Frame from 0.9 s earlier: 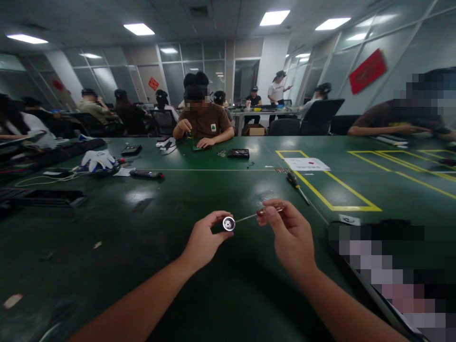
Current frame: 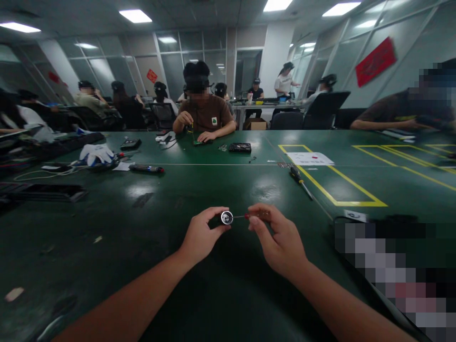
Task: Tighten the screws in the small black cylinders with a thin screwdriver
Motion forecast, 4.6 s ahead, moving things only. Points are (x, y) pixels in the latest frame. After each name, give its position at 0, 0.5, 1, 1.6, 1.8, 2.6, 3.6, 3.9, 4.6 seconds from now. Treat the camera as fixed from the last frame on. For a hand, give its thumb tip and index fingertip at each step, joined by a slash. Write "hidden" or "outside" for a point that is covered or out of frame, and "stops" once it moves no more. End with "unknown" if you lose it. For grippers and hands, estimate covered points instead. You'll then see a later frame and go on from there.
right hand: (252, 216)/(247, 210) (256, 206)/(254, 207) (265, 197)/(258, 202) (254, 208)/(249, 206) (248, 216)/(243, 214) (251, 207)/(247, 206) (258, 209)/(252, 206) (255, 210)/(249, 208) (252, 213)/(247, 208)

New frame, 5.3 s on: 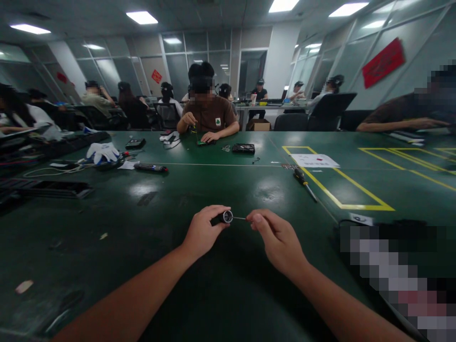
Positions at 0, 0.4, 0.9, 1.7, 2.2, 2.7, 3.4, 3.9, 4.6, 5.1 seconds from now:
thin red-handled screwdriver: (250, 219) (252, 210) (256, 211) (251, 212) (253, 210) (255, 208) (252, 215) (255, 216) (254, 210) (250, 213)
right hand: (254, 215)/(247, 219) (261, 202)/(255, 205) (268, 198)/(261, 203) (260, 206)/(251, 210) (264, 198)/(257, 205) (267, 199)/(259, 203) (258, 208)/(251, 210) (265, 197)/(257, 208) (263, 201)/(256, 204) (256, 210)/(248, 209)

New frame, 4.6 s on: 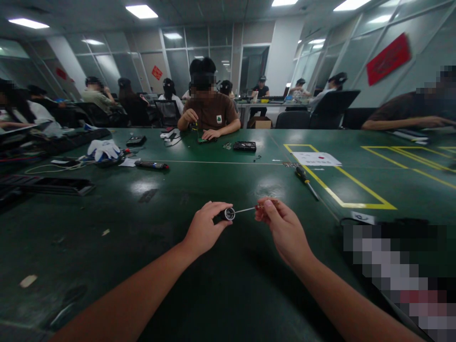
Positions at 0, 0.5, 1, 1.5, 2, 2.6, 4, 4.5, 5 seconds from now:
right hand: (265, 199)/(257, 202) (258, 208)/(250, 207) (264, 199)/(256, 201) (271, 193)/(264, 200) (265, 201)/(259, 201) (257, 208)/(250, 206) (256, 203)/(251, 204) stops

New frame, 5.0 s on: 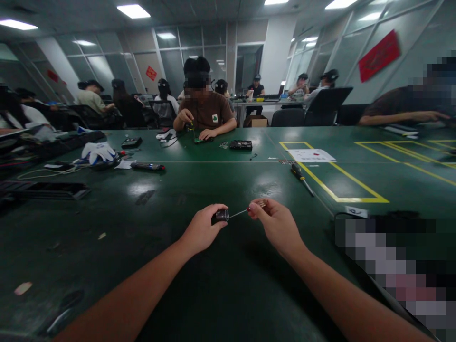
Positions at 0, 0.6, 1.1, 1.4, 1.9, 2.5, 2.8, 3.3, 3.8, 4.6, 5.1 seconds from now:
right hand: (250, 203)/(249, 206) (251, 204)/(248, 204) (248, 205)/(245, 205) (248, 204)/(245, 205) (247, 207)/(244, 206) (247, 205)/(244, 206) (250, 204)/(246, 205) (246, 209)/(243, 208) stops

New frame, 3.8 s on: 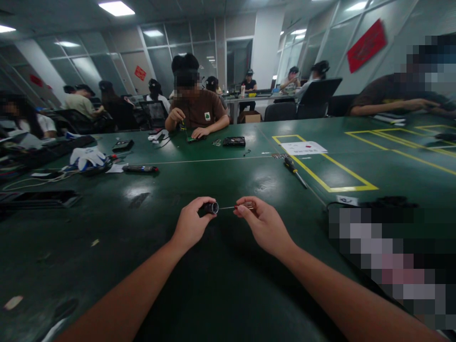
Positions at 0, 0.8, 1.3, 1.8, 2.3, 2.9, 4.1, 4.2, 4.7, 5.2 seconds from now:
thin red-handled screwdriver: (237, 207) (237, 209) (238, 207) (237, 208) (238, 206) (239, 206) (245, 201) (243, 201) stops
right hand: (239, 207)/(236, 204) (238, 209)/(234, 207) (240, 207)/(237, 205) (238, 208)/(235, 206) (240, 207)/(236, 205) (240, 206)/(238, 204) (254, 190)/(250, 195) (252, 192)/(248, 196) (247, 196)/(243, 198) (243, 199)/(240, 199)

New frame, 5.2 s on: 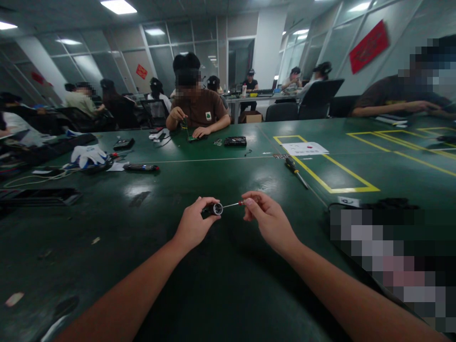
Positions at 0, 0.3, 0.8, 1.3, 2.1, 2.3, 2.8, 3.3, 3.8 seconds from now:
right hand: (245, 199)/(241, 199) (247, 197)/(243, 199) (255, 188)/(252, 198) (250, 194)/(245, 196) (247, 194)/(244, 199) (248, 195)/(245, 199) (244, 199)/(241, 201) (251, 194)/(248, 199) (249, 196)/(246, 199)

